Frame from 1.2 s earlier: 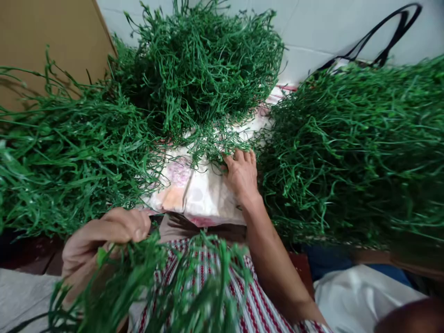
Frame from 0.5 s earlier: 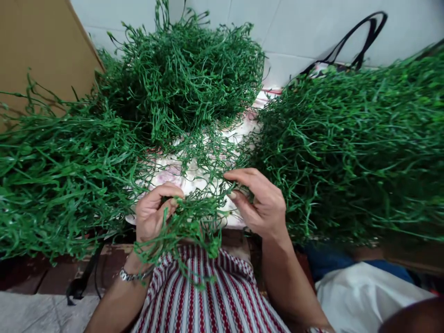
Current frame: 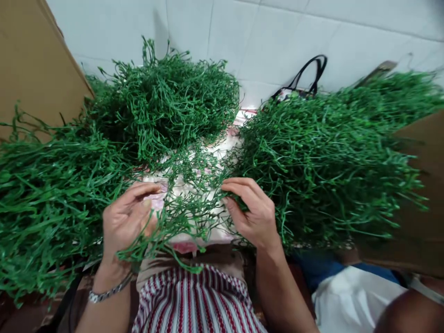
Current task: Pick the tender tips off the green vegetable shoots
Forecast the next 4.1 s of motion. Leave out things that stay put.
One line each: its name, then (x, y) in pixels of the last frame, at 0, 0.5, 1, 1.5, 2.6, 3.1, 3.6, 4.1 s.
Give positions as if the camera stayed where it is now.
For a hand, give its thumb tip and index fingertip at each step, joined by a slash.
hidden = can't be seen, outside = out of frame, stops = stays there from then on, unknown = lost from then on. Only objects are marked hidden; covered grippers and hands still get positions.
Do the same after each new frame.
handful of green vegetable shoots: (179, 220) (199, 207) (177, 212) (187, 212) (181, 216) (184, 220) (182, 222) (179, 213)
small bunch of tender green tips: hidden hidden hidden hidden (204, 228) (202, 243) (243, 259) (196, 218)
left hand: (151, 199)/(154, 187) (202, 199)/(206, 202) (177, 189)/(171, 187) (172, 206)/(171, 201) (186, 228)/(192, 230) (186, 242)/(197, 248) (177, 239)/(188, 238) (183, 225)/(183, 226)
right hand: (228, 198)/(223, 190) (217, 198)/(210, 182) (192, 223)/(183, 217) (230, 230)/(221, 227) (197, 237)/(194, 226) (202, 247)/(201, 248) (248, 263)/(242, 264) (182, 234)/(184, 214)

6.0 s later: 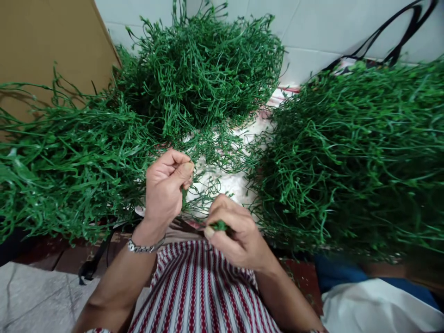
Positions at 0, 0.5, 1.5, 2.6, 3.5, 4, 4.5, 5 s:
handful of green vegetable shoots: (196, 197) (193, 201) (202, 200) (203, 195) (200, 198) (203, 205) (191, 205) (190, 221)
small bunch of tender green tips: (219, 227) (242, 204) (234, 193) (225, 205) (225, 197) (224, 199) (222, 259) (229, 302)
left hand: (193, 158)/(187, 162) (194, 171)/(194, 170) (198, 178)/(214, 162) (205, 198)/(205, 196) (208, 192)/(210, 190) (206, 198)/(213, 198) (199, 241)/(195, 259) (198, 282)/(194, 296)
right hand: (209, 230)/(209, 235) (224, 205)/(225, 206) (215, 187)/(214, 187) (215, 202)/(209, 192) (210, 202)/(212, 181) (208, 200)/(210, 198) (224, 248)/(226, 255) (236, 296)/(235, 291)

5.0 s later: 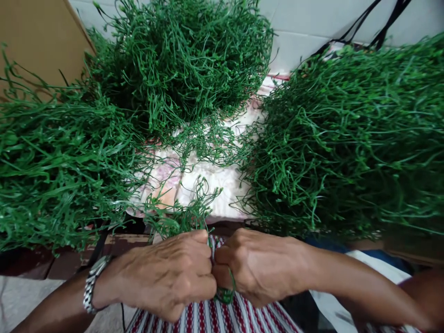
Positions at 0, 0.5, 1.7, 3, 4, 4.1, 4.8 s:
handful of green vegetable shoots: (184, 217) (189, 207) (195, 211) (191, 216) (201, 220) (203, 215) (194, 223)
small bunch of tender green tips: (226, 292) (257, 242) (232, 197) (219, 203) (221, 232) (225, 244) (221, 267)
left hand: (194, 277)/(190, 292) (189, 243)/(185, 258) (206, 194)/(208, 186) (199, 195)/(200, 202) (201, 226)/(209, 236) (201, 232)/(222, 232) (215, 252)/(232, 249)
right hand: (233, 286)/(232, 281) (257, 240)/(255, 248) (211, 198)/(211, 194) (203, 204)/(202, 199) (213, 239)/(221, 241) (220, 245)/(227, 250) (224, 259)/(230, 261)

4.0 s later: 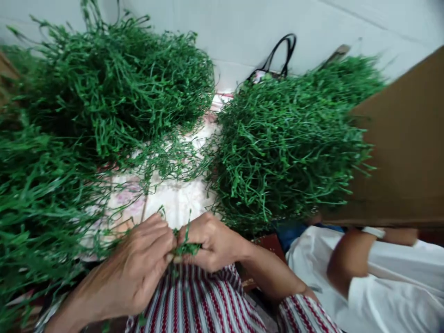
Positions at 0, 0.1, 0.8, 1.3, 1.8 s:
handful of green vegetable shoots: (163, 242) (165, 236) (155, 248) (156, 257) (148, 268)
small bunch of tender green tips: (186, 249) (191, 261) (187, 286) (195, 312) (198, 278)
left hand: (162, 249)/(173, 258) (164, 256)/(185, 249) (179, 273)/(196, 264) (171, 310)/(195, 309) (163, 273)/(152, 287)
right hand: (177, 259)/(186, 258) (184, 264)/(194, 266) (189, 277)/(196, 276) (183, 329)/(201, 301) (175, 288)/(197, 285)

